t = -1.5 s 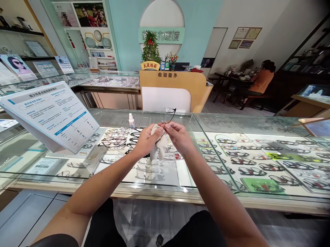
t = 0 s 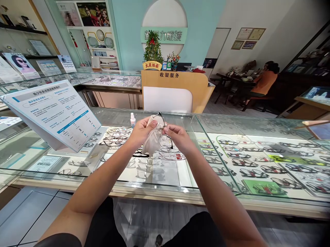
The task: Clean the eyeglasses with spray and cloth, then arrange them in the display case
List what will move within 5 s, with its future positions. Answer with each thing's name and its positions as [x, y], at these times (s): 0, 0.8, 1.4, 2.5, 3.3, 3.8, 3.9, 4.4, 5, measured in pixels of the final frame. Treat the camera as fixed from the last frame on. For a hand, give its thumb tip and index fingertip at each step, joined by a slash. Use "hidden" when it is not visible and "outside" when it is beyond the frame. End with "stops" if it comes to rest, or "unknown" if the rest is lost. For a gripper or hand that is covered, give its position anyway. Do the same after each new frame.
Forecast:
beige cleaning cloth: [154, 134] [156, 133] [155, 133] [154, 135] [154, 128] [153, 129] [152, 130] [154, 133] [149, 128]
left hand: [161, 121]/[160, 126] [164, 126]/[163, 125] [166, 127]/[162, 125] [162, 124]/[162, 123] [165, 126]/[160, 129] [167, 128]/[158, 127] [165, 126]/[157, 127] [159, 122]/[161, 121] [140, 108]/[145, 115]
right hand: [164, 128]/[164, 135] [167, 125]/[166, 134] [161, 130]/[160, 137] [164, 129]/[163, 136] [163, 130]/[161, 135] [159, 133]/[158, 139] [157, 134]/[157, 140] [163, 129]/[162, 135] [164, 128]/[163, 135]

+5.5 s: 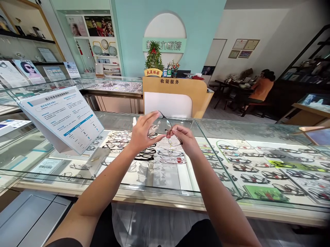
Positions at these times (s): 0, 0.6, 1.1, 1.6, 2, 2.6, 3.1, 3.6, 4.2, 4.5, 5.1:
half-rim eyeglasses: [166, 130] [166, 128] [171, 75] [172, 77] [170, 83] [171, 83] [172, 83] [173, 83] [177, 78] [179, 77] [180, 72]
beige cleaning cloth: [152, 130] [149, 128] [134, 89] [136, 91] [136, 96] [136, 96] [135, 96] [136, 96] [134, 93] [136, 92] [143, 87]
left hand: [167, 136]/[161, 116] [164, 134]/[157, 117] [164, 88]/[134, 62] [160, 88]/[143, 63] [154, 96]/[142, 76] [160, 96]/[146, 71] [161, 95]/[146, 72] [161, 95]/[146, 72] [160, 92]/[144, 65] [161, 87]/[144, 67] [166, 93]/[148, 63]
right hand: [172, 128]/[172, 136] [176, 128]/[172, 127] [184, 96]/[201, 64] [187, 92]/[199, 68] [184, 96]/[194, 71] [187, 97]/[196, 73] [187, 98]/[196, 72] [188, 98]/[197, 72] [192, 95]/[201, 66] [195, 93]/[205, 63] [198, 90]/[213, 55]

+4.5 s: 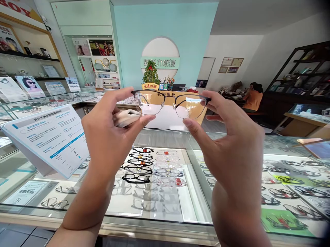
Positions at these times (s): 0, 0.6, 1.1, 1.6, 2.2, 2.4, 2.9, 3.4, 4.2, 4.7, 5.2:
half-rim eyeglasses: [170, 103] [171, 98] [171, 97] [172, 96] [172, 96] [172, 96] [172, 96] [172, 97] [171, 97] [172, 99] [173, 100]
beige cleaning cloth: [126, 118] [134, 112] [135, 112] [135, 113] [135, 113] [135, 113] [133, 114] [134, 114] [134, 114] [135, 116] [137, 116]
left hand: [152, 114]/[135, 93] [159, 117]/[139, 89] [159, 115]/[141, 84] [164, 120]/[141, 84] [159, 118]/[139, 85] [161, 118]/[139, 85] [162, 121]/[138, 84] [162, 120]/[140, 86] [162, 116]/[137, 84] [162, 115]/[134, 87] [165, 117]/[140, 87]
right hand: [188, 119]/[195, 90] [191, 117]/[202, 85] [191, 115]/[203, 81] [190, 116]/[201, 83] [189, 115]/[201, 84] [189, 115]/[201, 84] [189, 116]/[201, 82] [188, 116]/[201, 82] [209, 101]/[203, 88] [212, 97]/[203, 90] [215, 96]/[198, 93]

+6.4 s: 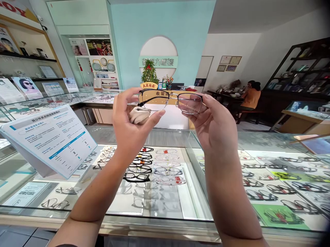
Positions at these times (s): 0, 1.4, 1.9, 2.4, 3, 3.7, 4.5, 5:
half-rim eyeglasses: [173, 101] [169, 103] [170, 118] [174, 112] [150, 108] [103, 162] [103, 180] [102, 179]
beige cleaning cloth: [139, 115] [135, 118] [141, 119] [137, 114] [138, 122] [101, 150] [57, 179] [63, 172]
left hand: [165, 113]/[145, 91] [163, 122]/[134, 89] [163, 131]/[154, 97] [161, 115]/[150, 96] [163, 119]/[155, 123] [109, 152]/[110, 153] [98, 174]/[101, 176] [103, 165]/[105, 166]
right hand: [205, 89]/[190, 97] [199, 97]/[193, 99] [168, 118]/[168, 123] [172, 111]/[169, 117] [156, 126]/[145, 117] [170, 142]/[162, 139] [175, 137]/[171, 143] [172, 138]/[172, 149]

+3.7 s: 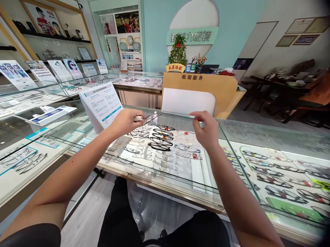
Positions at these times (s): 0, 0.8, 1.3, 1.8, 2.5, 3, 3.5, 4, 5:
half-rim eyeglasses: [148, 121] [138, 140] stops
beige cleaning cloth: [138, 119] [107, 135] [110, 132] [112, 129] [177, 131] [177, 133] [177, 132] [175, 133] [173, 132]
black-framed eyeglasses: [138, 134] [138, 134] [138, 134] [139, 132] [186, 117] [186, 122] [186, 121] [185, 122] [181, 117]
left hand: [144, 121]/[144, 123] [131, 138]/[132, 141] [134, 133]/[135, 135] [133, 132]/[133, 133] [187, 118]/[182, 119] [189, 123]/[182, 124] [188, 123]/[182, 124] [187, 123]/[182, 126] [183, 118]/[177, 120]
right hand: [196, 121]/[188, 117] [200, 118]/[195, 125] [197, 119]/[195, 129] [208, 115]/[197, 131] [191, 119]/[190, 126] [187, 122]/[187, 125] [187, 122]/[187, 125] [201, 118]/[204, 117] [197, 127]/[198, 118]

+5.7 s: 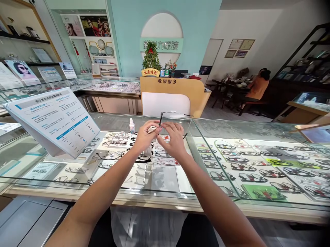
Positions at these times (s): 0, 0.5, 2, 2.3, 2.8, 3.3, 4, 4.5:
black-framed eyeglasses: [162, 124] [168, 122] [173, 122] [173, 122] [165, 128] [160, 131] [169, 125] [169, 125]
small white spray bottle: [132, 126] [132, 126] [139, 116] [150, 121] [147, 127] [148, 131] [152, 132] [130, 118]
left hand: [162, 128]/[159, 130] [159, 124]/[159, 125] [144, 119]/[141, 108] [155, 122]/[152, 114] [144, 112]/[150, 129] [150, 120]/[151, 133] [155, 124]/[151, 135] [133, 121]/[132, 120]
right hand: [157, 135]/[158, 126] [162, 130]/[160, 125] [169, 125]/[166, 125] [170, 124]/[166, 126] [162, 129]/[158, 136] [158, 132]/[155, 140] [167, 125]/[162, 129] [167, 124]/[162, 129]

